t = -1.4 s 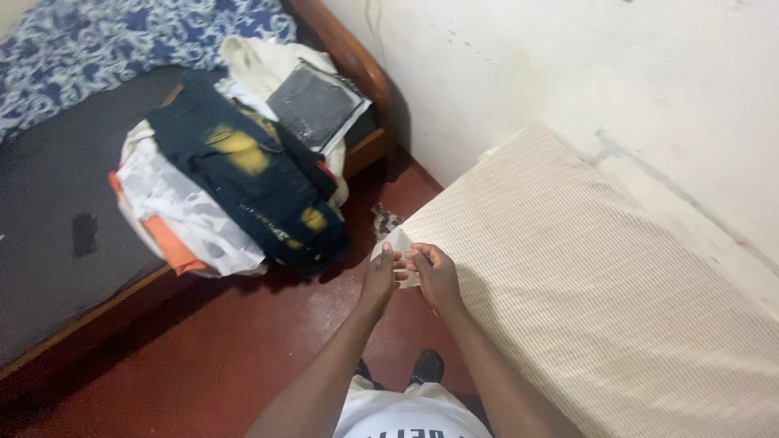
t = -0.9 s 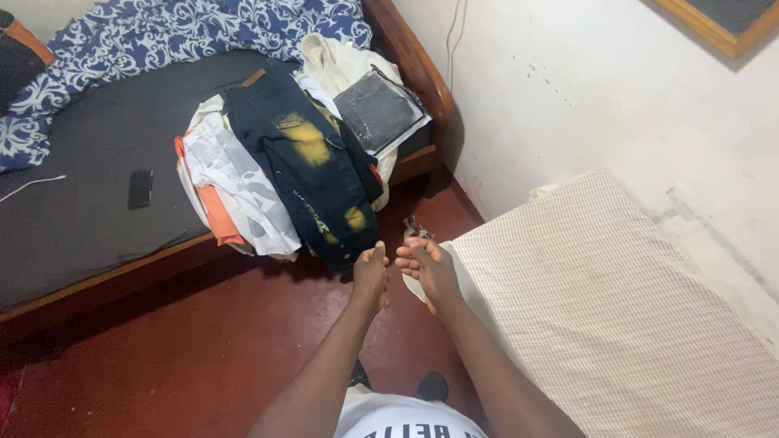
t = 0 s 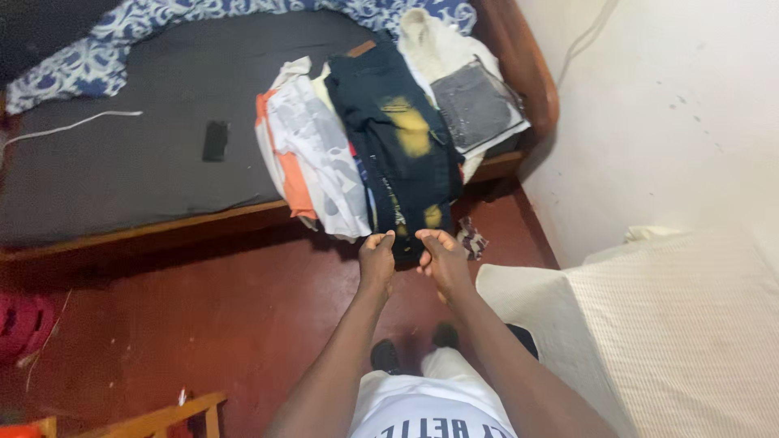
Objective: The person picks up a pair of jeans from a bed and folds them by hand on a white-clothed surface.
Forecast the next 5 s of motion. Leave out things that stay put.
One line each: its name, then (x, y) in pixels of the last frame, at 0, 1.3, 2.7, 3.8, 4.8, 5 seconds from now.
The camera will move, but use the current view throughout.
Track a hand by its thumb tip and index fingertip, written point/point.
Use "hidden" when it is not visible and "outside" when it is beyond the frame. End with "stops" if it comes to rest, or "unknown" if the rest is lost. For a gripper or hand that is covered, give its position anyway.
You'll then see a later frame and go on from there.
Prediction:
dark blue jeans with yellow patches: (396, 144) (396, 144) (382, 139) (380, 118) (429, 118) (447, 133)
left hand: (391, 232)/(396, 238) (373, 108)/(375, 117) (340, 54)/(326, 67) (348, 32)/(345, 25) (411, 64)/(423, 43) (420, 84)/(437, 67)
right hand: (425, 234)/(415, 236) (407, 87)/(402, 89) (399, 30)/(397, 40) (406, 33)/(402, 40) (484, 66)/(469, 88) (485, 69)/(458, 80)

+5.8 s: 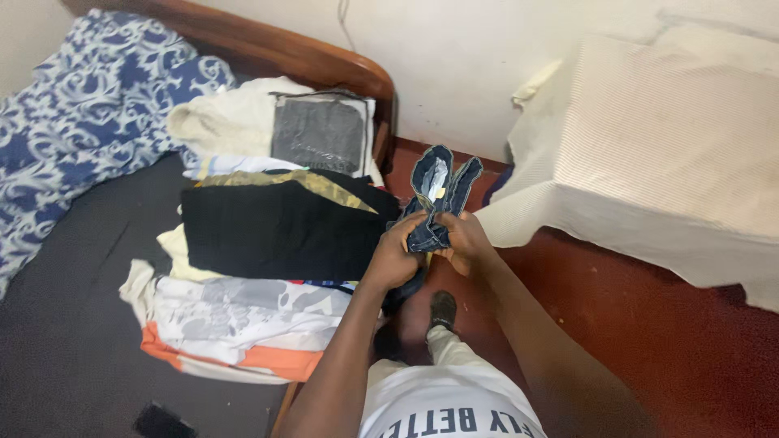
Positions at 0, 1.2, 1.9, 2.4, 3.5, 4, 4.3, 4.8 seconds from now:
dark blue jeans with yellow patches: (432, 213) (546, 235) (532, 238) (534, 252) (550, 271) (555, 265) (551, 265) (548, 271)
left hand: (419, 255)/(427, 216) (539, 211)/(526, 214) (539, 209)/(532, 210) (539, 224)/(535, 223) (539, 221)/(533, 215) (550, 243)/(554, 224) (544, 232)/(531, 229) (556, 230)/(545, 225)
right hand: (438, 217)/(429, 209) (533, 249)/(525, 234) (549, 229)/(538, 233) (558, 224)/(557, 195) (561, 239)/(565, 228) (564, 237)/(568, 225) (563, 234)/(567, 223) (563, 243)/(566, 227)

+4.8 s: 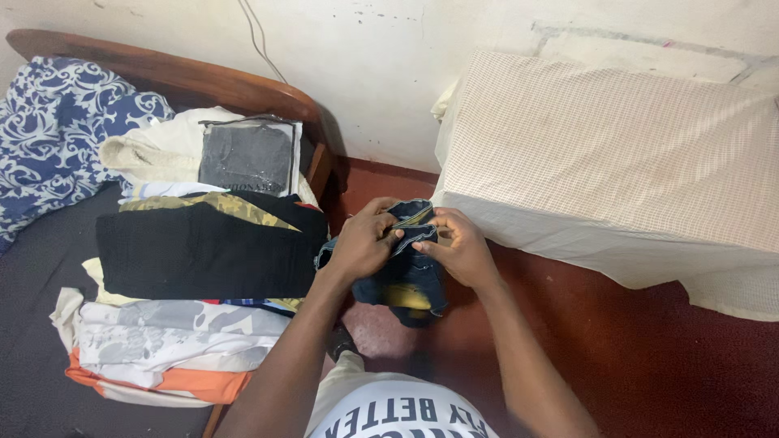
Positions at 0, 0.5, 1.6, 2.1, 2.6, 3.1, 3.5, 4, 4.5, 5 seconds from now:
dark blue jeans with yellow patches: (402, 274) (398, 271) (400, 287) (387, 285) (401, 282) (405, 275) (394, 269) (403, 276) (411, 272) (423, 263)
left hand: (402, 233)/(398, 229) (397, 241)/(397, 236) (401, 242)/(392, 241) (391, 251)/(388, 243) (344, 266)/(349, 255) (375, 241)/(368, 249) (366, 228)/(357, 236) (366, 229)/(362, 238) (386, 236)/(368, 240) (389, 231)/(382, 234)
right hand: (415, 245)/(422, 229) (423, 242)/(422, 231) (412, 242)/(413, 220) (410, 242)/(409, 252) (417, 230)/(415, 235) (449, 215)/(444, 227) (451, 212)/(441, 220) (449, 214)/(440, 224) (463, 207)/(447, 209) (460, 210)/(446, 215)

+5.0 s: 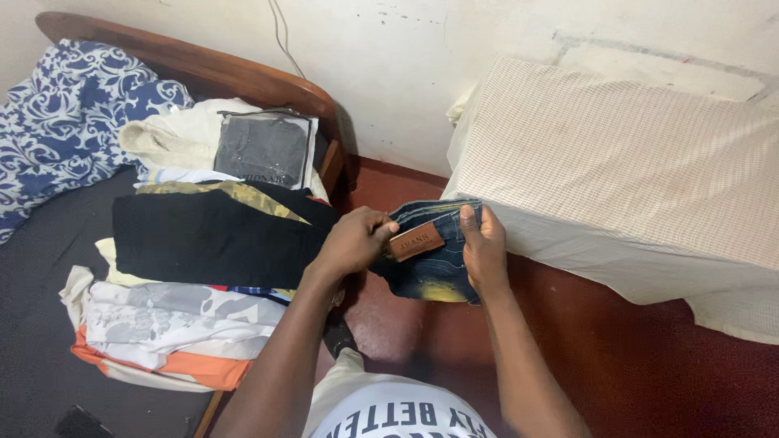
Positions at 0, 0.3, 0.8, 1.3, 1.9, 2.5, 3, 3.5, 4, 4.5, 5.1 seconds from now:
dark blue jeans with yellow patches: (428, 259) (428, 259) (421, 276) (413, 277) (418, 274) (426, 275) (422, 276) (438, 275) (446, 267) (443, 259) (425, 200)
left hand: (396, 225)/(389, 229) (411, 243)/(401, 222) (402, 238)/(392, 233) (405, 246)/(388, 244) (376, 260)/(374, 237) (382, 256)/(385, 242) (396, 234)/(377, 207) (408, 259)/(406, 234) (424, 235)/(421, 224) (427, 225)/(422, 217) (408, 157)/(394, 150)
right hand: (468, 209)/(454, 213) (471, 209)/(456, 214) (456, 214)/(444, 226) (460, 215)/(449, 228) (455, 213)/(446, 227) (470, 216)/(458, 227) (489, 215)/(473, 225) (499, 213)/(477, 220) (517, 228)/(503, 224) (493, 258)/(486, 233) (460, 168)/(453, 172)

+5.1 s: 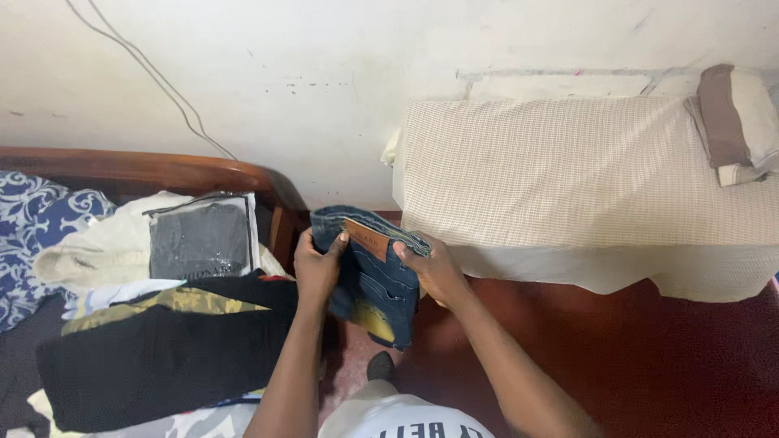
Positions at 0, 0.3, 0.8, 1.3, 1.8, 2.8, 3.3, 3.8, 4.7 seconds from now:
dark blue jeans with yellow patches: (371, 280) (371, 228) (386, 165) (437, 122) (453, 116) (497, 56) (550, 124) (514, 166) (509, 164)
left hand: (345, 236)/(329, 230) (351, 218)/(330, 207) (408, 224)/(359, 191) (419, 193)/(396, 157) (417, 159)/(410, 138) (468, 70)/(455, 52) (540, 134)/(542, 117) (545, 211)/(535, 171) (483, 139)/(474, 127)
right hand: (396, 247)/(393, 244) (389, 196)/(384, 196) (424, 137)/(407, 133) (519, 93)/(488, 84) (531, 94)/(497, 95) (579, 77)/(566, 71) (654, 115)/(646, 110) (634, 167)/(625, 167) (560, 125)/(555, 120)

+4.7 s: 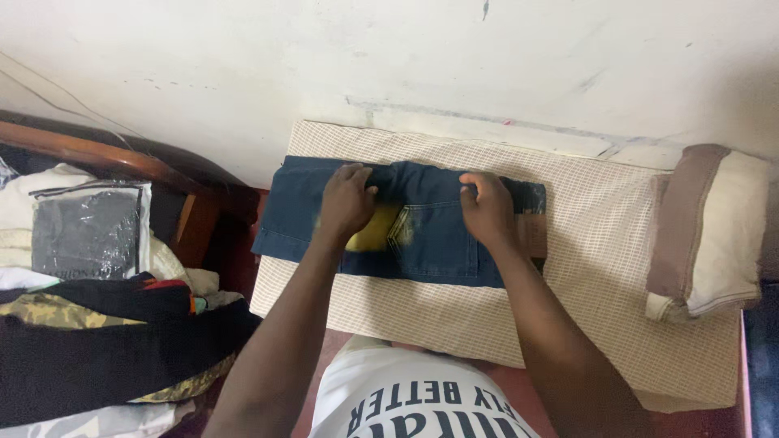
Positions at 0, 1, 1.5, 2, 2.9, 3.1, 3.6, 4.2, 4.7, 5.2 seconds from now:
dark blue jeans with yellow patches: (399, 224) (405, 227) (403, 227) (403, 227) (401, 226) (402, 227) (383, 227) (376, 227) stops
left hand: (374, 187)/(368, 169) (361, 167)/(356, 179) (474, 231)/(468, 200) (492, 235)/(470, 204) (474, 207)/(467, 204) (471, 207)/(471, 205) (446, 204)/(475, 233) (445, 237)/(432, 242) (438, 256)/(426, 238) (459, 217)/(451, 192)
right hand: (463, 188)/(464, 178) (465, 184)/(475, 186) (486, 217)/(495, 194) (513, 232)/(538, 206) (528, 222)/(536, 217) (515, 222)/(512, 212) (465, 211)/(472, 199) (432, 219)/(462, 189) (440, 227)/(449, 192) (431, 241)/(441, 203)

